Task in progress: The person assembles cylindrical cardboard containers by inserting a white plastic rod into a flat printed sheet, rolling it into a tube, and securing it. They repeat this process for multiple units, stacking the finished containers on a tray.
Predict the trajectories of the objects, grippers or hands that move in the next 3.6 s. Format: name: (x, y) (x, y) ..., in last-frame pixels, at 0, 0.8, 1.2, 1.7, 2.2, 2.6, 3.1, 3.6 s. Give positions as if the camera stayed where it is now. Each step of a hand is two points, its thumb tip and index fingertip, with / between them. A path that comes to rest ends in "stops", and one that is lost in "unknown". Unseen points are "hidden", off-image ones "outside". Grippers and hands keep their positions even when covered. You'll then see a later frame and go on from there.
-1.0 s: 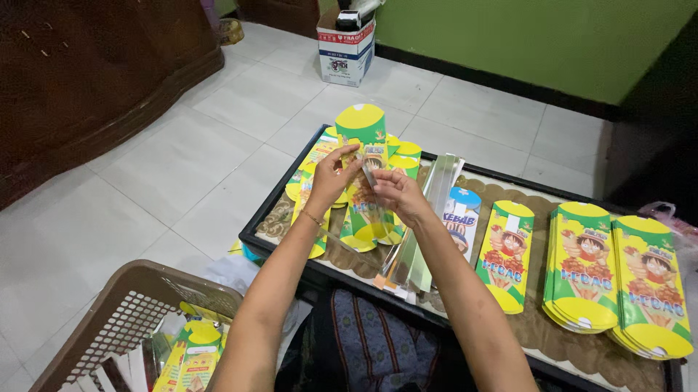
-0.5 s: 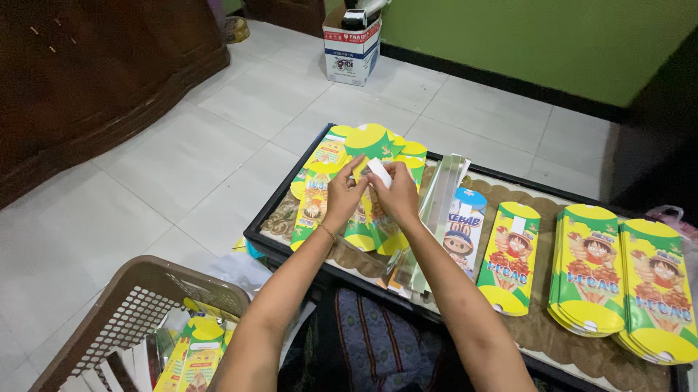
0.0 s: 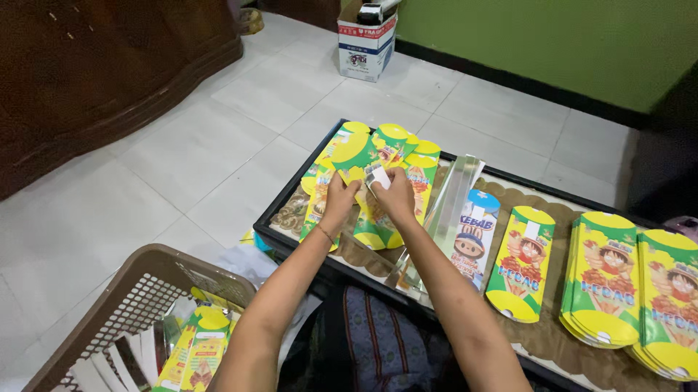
yellow-green printed kebab sleeve: (370, 193) (358, 198) (357, 200) (355, 199) (355, 199) (356, 199) (359, 195) (359, 204)
left hand: (360, 178)/(355, 169) (343, 176)/(343, 172) (342, 178)/(342, 173) (342, 178)/(341, 173) (342, 177)/(343, 174) (344, 177)/(346, 172) (314, 166)/(345, 171) (346, 184)/(351, 183)
right hand: (374, 181)/(387, 174) (359, 184)/(369, 184) (358, 185)/(368, 187) (359, 184)/(364, 185) (358, 187)/(361, 187) (359, 186)/(361, 187) (360, 186)/(365, 184) (357, 195)/(360, 193)

